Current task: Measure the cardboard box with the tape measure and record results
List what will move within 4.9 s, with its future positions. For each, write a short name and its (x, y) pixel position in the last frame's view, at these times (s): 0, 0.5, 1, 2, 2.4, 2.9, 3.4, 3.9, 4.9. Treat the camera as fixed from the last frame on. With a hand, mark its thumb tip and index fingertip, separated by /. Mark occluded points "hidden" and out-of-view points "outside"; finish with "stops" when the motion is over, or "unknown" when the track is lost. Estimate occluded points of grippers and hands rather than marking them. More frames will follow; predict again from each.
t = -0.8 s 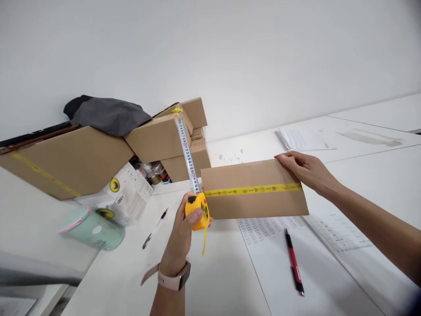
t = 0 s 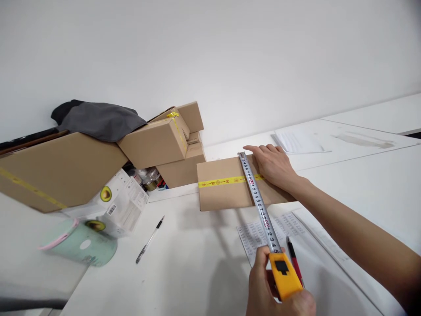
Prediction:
yellow tape measure: (285, 276) (280, 278) (287, 303) outside (288, 311) (261, 280) (248, 269) stops
cardboard box with yellow tape: (245, 182) (244, 182) (244, 185) (245, 195) stops
red and black pen: (295, 262) (295, 262) (295, 262) (295, 262) (295, 262) (313, 279) (306, 252) (305, 241) (302, 249)
left hand: (310, 306)/(281, 256) outside/(276, 260) outside/(291, 289) outside/(290, 287) outside/(266, 264) (266, 295)/(259, 252) (295, 305)/(282, 265) outside/(282, 265) (302, 312)/(283, 266)
right hand: (259, 156)/(246, 149) (259, 159)/(239, 155) (250, 160)/(249, 153) (308, 187)/(302, 181) (290, 264)/(286, 254) (303, 259)/(290, 255) (281, 235)/(277, 242) (272, 234)/(280, 243) (271, 240)/(282, 249)

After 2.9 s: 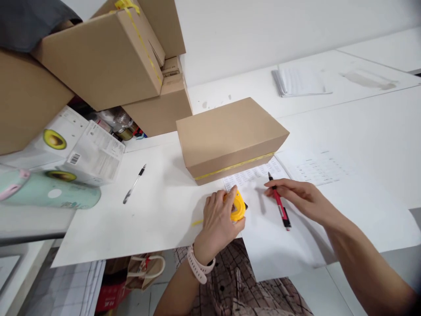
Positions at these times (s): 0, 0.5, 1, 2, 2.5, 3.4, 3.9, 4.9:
yellow tape measure: (236, 206) (227, 200) stops
red and black pen: (279, 202) (279, 183) (279, 173) (272, 179) (272, 177) stops
left hand: (239, 215)/(238, 188) (260, 219)/(256, 195) (265, 224)/(256, 195) stops
right hand: (276, 189)/(265, 187) (261, 172)/(256, 179) (253, 172)/(258, 179) (250, 178)/(258, 183) (251, 177)/(259, 183) (250, 176)/(261, 183) (251, 176)/(261, 183) (254, 174)/(262, 182)

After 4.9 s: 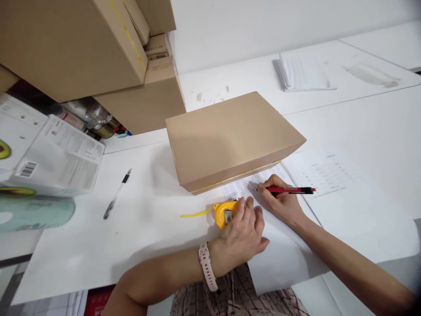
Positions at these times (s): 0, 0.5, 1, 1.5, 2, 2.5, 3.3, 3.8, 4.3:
yellow tape measure: (227, 214) (227, 214) (229, 214) (270, 294) (117, 192) (142, 163) (140, 152) (141, 158) (186, 235)
red and black pen: (285, 190) (292, 208) (269, 207) stops
left hand: (268, 238)/(259, 207) (267, 236)/(258, 207) (235, 222)/(229, 198) (279, 302)/(260, 258) (111, 185)/(115, 169) (142, 152)/(139, 149) (138, 137)/(142, 145) (136, 145)/(145, 154) (199, 274)/(199, 212)
right hand: (257, 184)/(266, 193) (289, 199)/(274, 185) (292, 195)/(275, 181) (312, 287)/(284, 272) (323, 92)/(328, 109) (271, 109)/(265, 119) (265, 111)/(263, 125) (265, 111)/(266, 128) (273, 62)/(261, 88)

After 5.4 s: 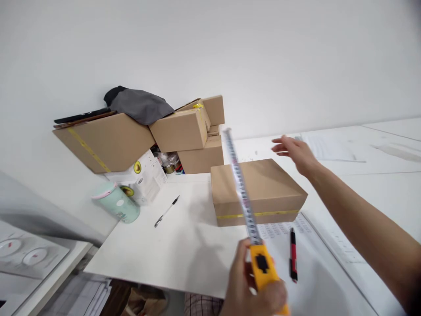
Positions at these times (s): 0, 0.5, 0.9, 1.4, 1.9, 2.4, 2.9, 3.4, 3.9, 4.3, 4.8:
yellow tape measure: (267, 276) (211, 213) (214, 196) (264, 243) (270, 263) (274, 267) hidden hidden outside (254, 280) (236, 190)
cardboard box with yellow tape: (257, 192) (257, 189) (255, 176) (249, 171) (249, 172) (249, 172) (249, 174) (251, 197) (254, 187) stops
left hand: (282, 282)/(259, 247) (219, 206)/(213, 202) (223, 190)/(216, 187) (277, 237)/(267, 231) (284, 262)/(271, 249) (291, 278)/(272, 253) unknown
right hand: (279, 138)/(272, 146) (286, 170)/(283, 166) (270, 145)/(270, 154) (264, 142)/(263, 150) (255, 141)/(261, 153) (250, 144)/(261, 152) (257, 143)/(262, 154) (292, 204)/(279, 195) (305, 286)/(307, 304) (299, 264)/(306, 281) (296, 249)/(291, 246)

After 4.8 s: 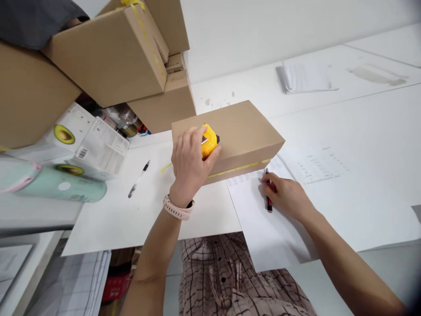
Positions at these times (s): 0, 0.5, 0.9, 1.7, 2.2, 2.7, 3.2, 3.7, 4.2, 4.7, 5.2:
yellow tape measure: (208, 142) (210, 129) stops
red and black pen: (268, 190) (335, 193) (297, 170) (287, 169) (285, 169) (285, 168) (285, 168) (286, 168) (289, 166) (288, 163) (285, 165)
left hand: (217, 146)/(207, 130) (253, 164)/(257, 153) (274, 220)/(270, 186) stops
right hand: (267, 185)/(263, 183) (311, 176)/(309, 187) (266, 163)/(271, 173) (257, 165)/(266, 173) (257, 166)/(267, 173) (258, 166)/(267, 172) (258, 165)/(268, 172) (259, 165)/(269, 171) (259, 163)/(271, 170) (262, 163)/(270, 169) (260, 165)/(267, 170)

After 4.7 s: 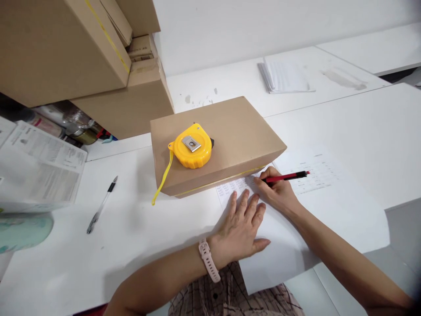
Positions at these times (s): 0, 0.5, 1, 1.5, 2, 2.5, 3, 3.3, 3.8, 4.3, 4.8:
yellow tape measure: (193, 147) (193, 147) (193, 147) (193, 147) (193, 147) (195, 146) (260, 299) (191, 293) (97, 185) (128, 166) (131, 172)
red and black pen: (282, 177) (279, 179) (279, 179) (284, 190) (270, 190) stops
right hand: (254, 177)/(263, 183) (252, 179)/(259, 184) (253, 178)/(262, 184) (283, 182)/(268, 174) (288, 182)/(268, 164) (284, 180)/(268, 170) (299, 277)/(261, 270) (331, 236)/(319, 229) (277, 109)/(274, 113) (258, 115)/(248, 126) (260, 117)/(256, 131)

